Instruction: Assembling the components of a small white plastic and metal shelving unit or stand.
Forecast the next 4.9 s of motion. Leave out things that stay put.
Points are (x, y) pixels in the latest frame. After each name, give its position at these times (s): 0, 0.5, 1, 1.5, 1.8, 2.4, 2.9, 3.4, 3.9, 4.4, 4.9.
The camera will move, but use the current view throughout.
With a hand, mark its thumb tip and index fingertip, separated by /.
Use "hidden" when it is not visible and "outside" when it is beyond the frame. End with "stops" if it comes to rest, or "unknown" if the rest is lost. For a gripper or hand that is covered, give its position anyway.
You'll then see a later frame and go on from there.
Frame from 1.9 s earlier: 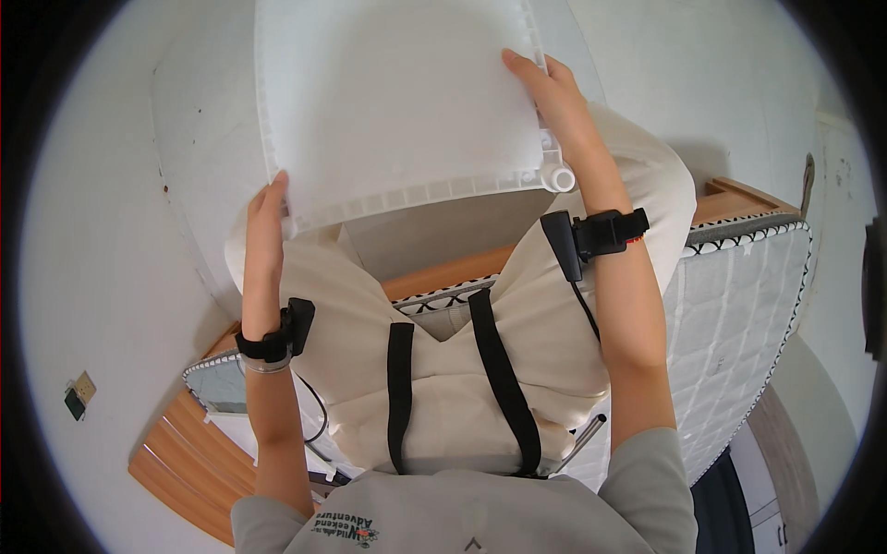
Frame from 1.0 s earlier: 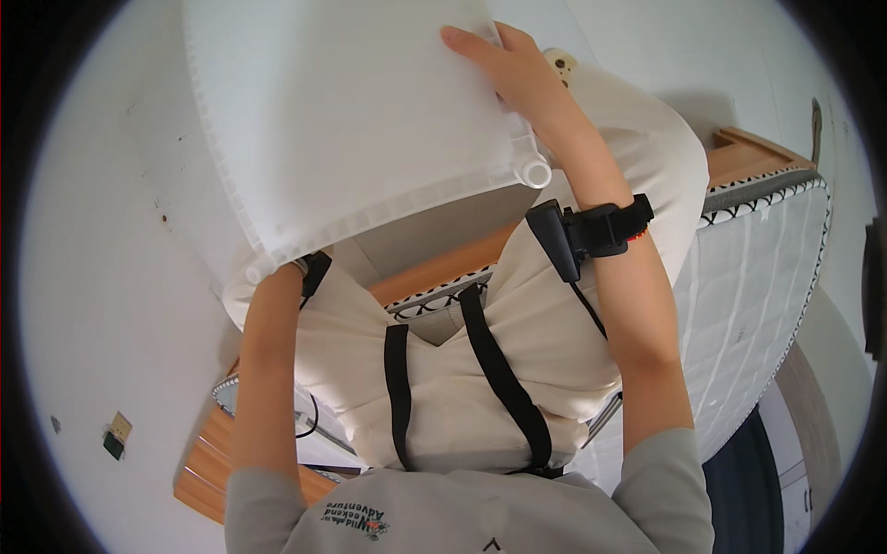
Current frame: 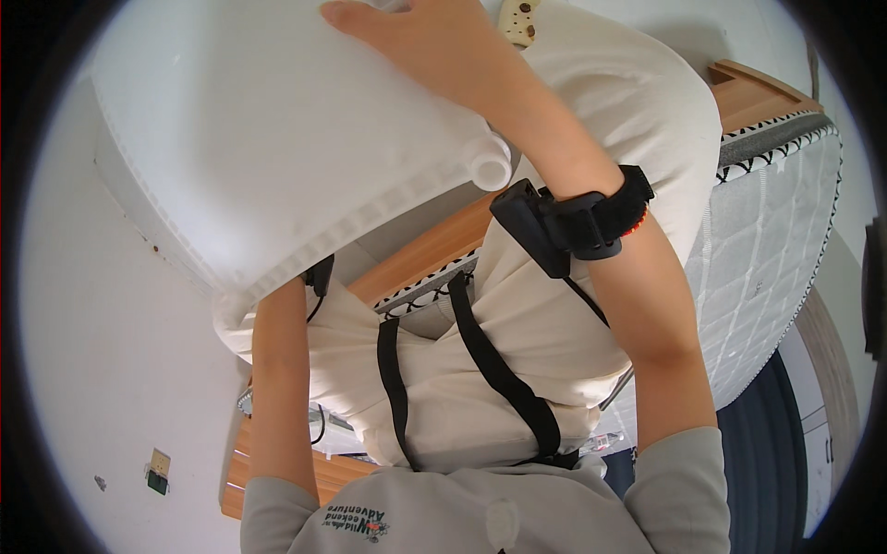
white plastic and metal shelving unit: (277, 118) (259, 123) (281, 103) (289, 117) (276, 127) (273, 102) (244, 76) (230, 71) (221, 90) (212, 106) (212, 111)
left hand: (307, 171)/(314, 166) (210, 224)/(220, 215) (174, 251)/(196, 229) (208, 245)/(234, 244) (206, 239)/(235, 243) (204, 234)/(231, 243) (284, 247)/(227, 219) (202, 246)/(175, 247) (210, 252)/(225, 257) (223, 270)/(237, 272) (225, 270)/(237, 272)
right hand: (337, 14)/(389, 28) (307, 10)/(361, 2) unknown

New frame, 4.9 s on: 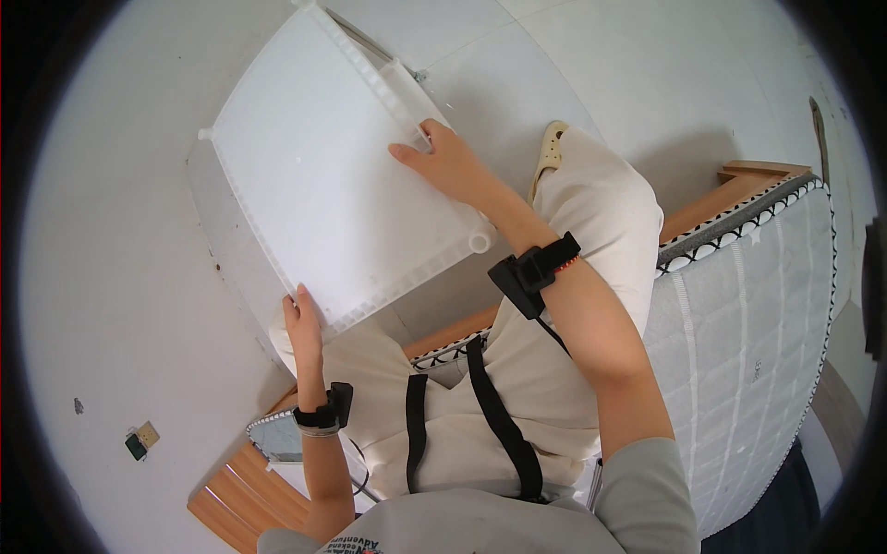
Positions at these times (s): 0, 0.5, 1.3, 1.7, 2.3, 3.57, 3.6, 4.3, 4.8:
white plastic and metal shelving unit: (330, 169) (334, 170) (360, 132) (353, 131) (366, 120) (344, 130) (344, 129) (350, 93) (363, 101)
left hand: (300, 287)/(305, 296) (292, 288)/(312, 281) (348, 245)/(373, 254) (355, 238)/(370, 253) (393, 251)/(402, 259) (270, 160)/(260, 157) (271, 164)/(261, 160) (344, 218)/(327, 204) (356, 214)/(359, 215)
right hand: (392, 151)/(417, 152) (404, 135)/(421, 156) (555, 105)/(566, 118) (543, 108)/(567, 134) (547, 61)/(578, 89) (514, 219)/(553, 173) (523, 206)/(561, 161) (556, 4)/outside (544, 12)/(557, 11)

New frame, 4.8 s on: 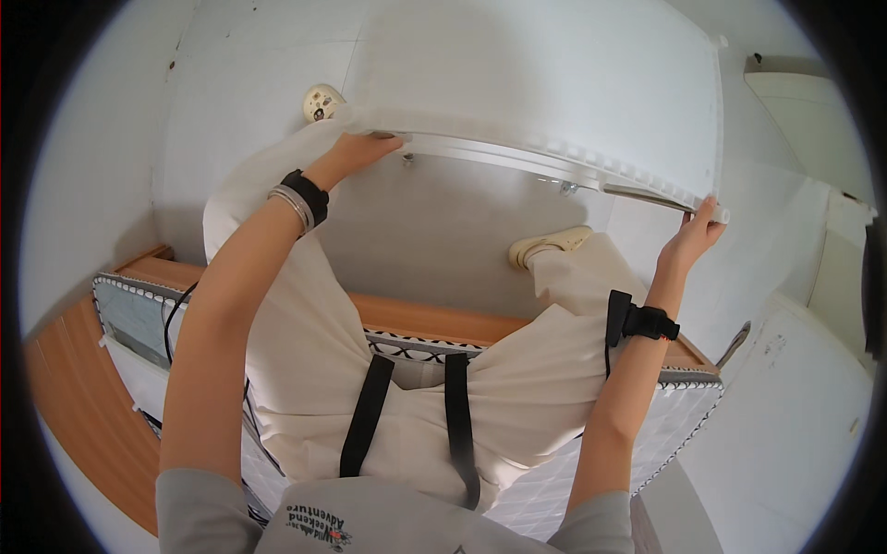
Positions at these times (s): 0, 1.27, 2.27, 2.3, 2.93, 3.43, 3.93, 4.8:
white plastic and metal shelving unit: (541, 76) (542, 92) (540, 91) (539, 91) (541, 88) (542, 85) (553, 72) (572, 69)
left hand: (402, 142)/(395, 142) (387, 158)/(387, 152) (392, 150)/(393, 146) (392, 149)/(394, 145) (395, 133)/(395, 133) (396, 140)/(400, 137) (351, 110)/(354, 106) (388, 25)/(351, 58)
right hand: (711, 199)/(711, 199) (711, 198)/(707, 196) (710, 196)/(706, 195) (709, 196)/(706, 195) (708, 197)/(705, 198) (706, 199)/(707, 202) (706, 194)/(701, 194) (712, 161)/(695, 179)

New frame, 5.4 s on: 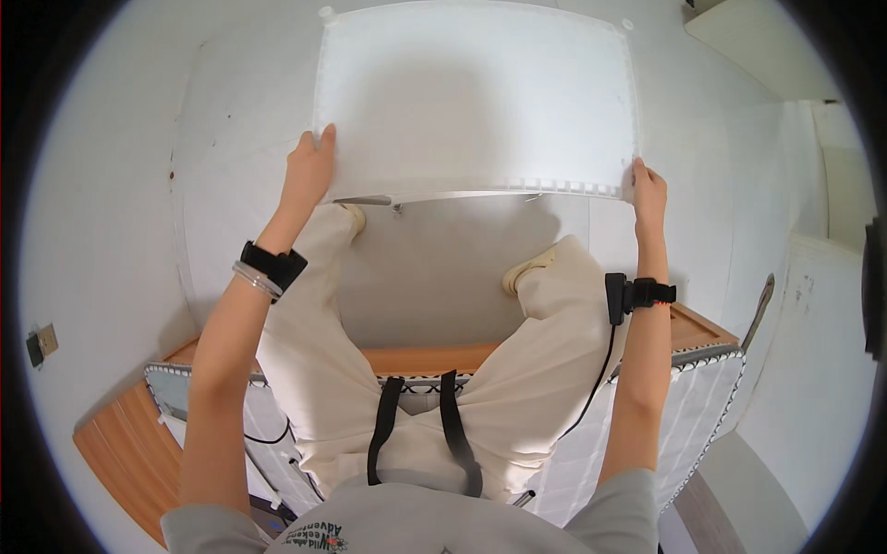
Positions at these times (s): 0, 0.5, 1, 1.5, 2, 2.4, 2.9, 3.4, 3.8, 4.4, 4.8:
white plastic and metal shelving unit: (478, 100) (475, 106) (478, 113) (458, 112) (465, 119) (461, 124) (479, 135) (491, 167) stops
short metal tube: hidden hidden (515, 509) (515, 509) (514, 513) (507, 507) (495, 507) (569, 487) (636, 411) (663, 338) (661, 368)
short metal tube: (523, 500) (523, 500) (523, 500) (523, 500) (523, 500) (493, 514) (490, 508) (565, 488) (639, 416) (670, 333) (668, 365)
left hand: (335, 126)/(319, 149) (325, 115)/(304, 124) (330, 123)/(307, 128) (324, 117)/(311, 131) (326, 131)/(300, 134) (324, 132)/(296, 133) (345, 156)/(305, 151) (362, 212)/(328, 209) (231, 245)/(227, 227) (195, 511)/(187, 510) (235, 445)/(246, 442)
right hand: (639, 161)/(634, 174) (655, 161)/(652, 164) (728, 456)/(725, 443) (659, 553)/(656, 545) (513, 487)/(528, 483) (484, 500)/(507, 491) (479, 495)/(497, 486) (559, 466)/(565, 464) (624, 399)/(627, 396) (662, 284)/(669, 275) (668, 316)/(679, 298)

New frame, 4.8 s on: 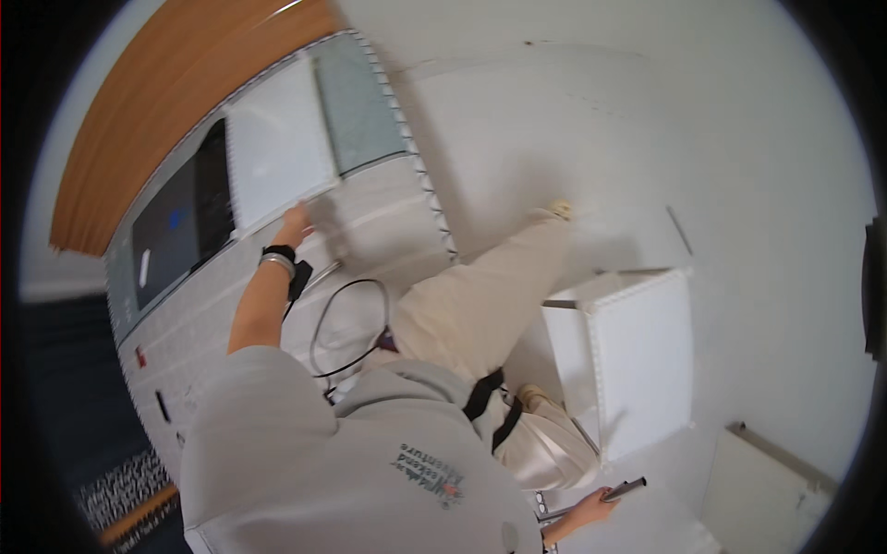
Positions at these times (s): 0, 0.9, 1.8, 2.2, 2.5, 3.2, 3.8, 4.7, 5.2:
white plastic shelf panel: (280, 145) (265, 147) (406, 51) (690, 211) (722, 278) (683, 403) (672, 385) (689, 421) (683, 407)
short metal tube: (599, 500) (568, 498) (569, 497) (534, 531) (492, 539) (442, 509) (610, 525) (602, 499) (610, 505)
short metal tube: (596, 504) (565, 495) (562, 493) (524, 523) (482, 529) (433, 494) (454, 508) (541, 553) (541, 553)
left hand: (303, 200)/(304, 208) (261, 186)/(268, 181) (297, 113)/(311, 99) (494, 135)/(502, 134) (604, 265)/(617, 254) (562, 347)/(581, 342) (537, 351)/(562, 346) (632, 379)/(658, 380) (621, 430)/(649, 434)
right hand: (610, 489)/(617, 490) (571, 489)/(577, 491) (572, 483)/(577, 489) (534, 520)/(533, 525) (488, 530)/(488, 535) (441, 489)/(437, 508) (570, 483)/(608, 477) (559, 437)/(598, 428) (561, 457)/(590, 455)

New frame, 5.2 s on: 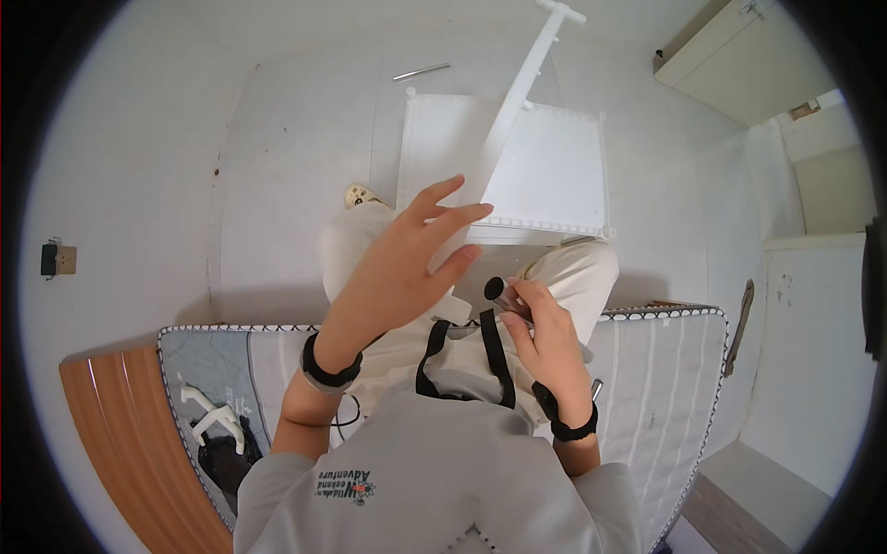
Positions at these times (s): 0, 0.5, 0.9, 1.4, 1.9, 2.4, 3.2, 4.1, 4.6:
white plastic shelf panel: (496, 152) (501, 160) (474, 144) (453, 131) (478, 130) (470, 126) (468, 121) (482, 141) (489, 125)
short metal tube: (524, 310) (541, 337) (538, 341) (563, 312) (593, 291) (592, 289) (586, 279) (589, 284) (592, 286)
short metal tube: (596, 392) (596, 392) (596, 392) (596, 392) (596, 392) (596, 392) (596, 392) (589, 398) (661, 357)
left hand: (465, 251)/(487, 214) (472, 266)/(494, 218) (432, 238)/(448, 183) (449, 205)/(453, 150) (478, 206)/(480, 145) (469, 200)/(463, 148) (463, 193)/(468, 138) (472, 197)/(471, 142) (475, 202)/(472, 145)
right hand: (499, 320)/(510, 286) (479, 340)/(485, 302) (482, 341)/(488, 303) (499, 312)/(504, 276) (518, 282)/(524, 247) (506, 271)/(518, 246) (488, 271)/(515, 264) (586, 390)/(595, 391) (712, 332)/(708, 319)

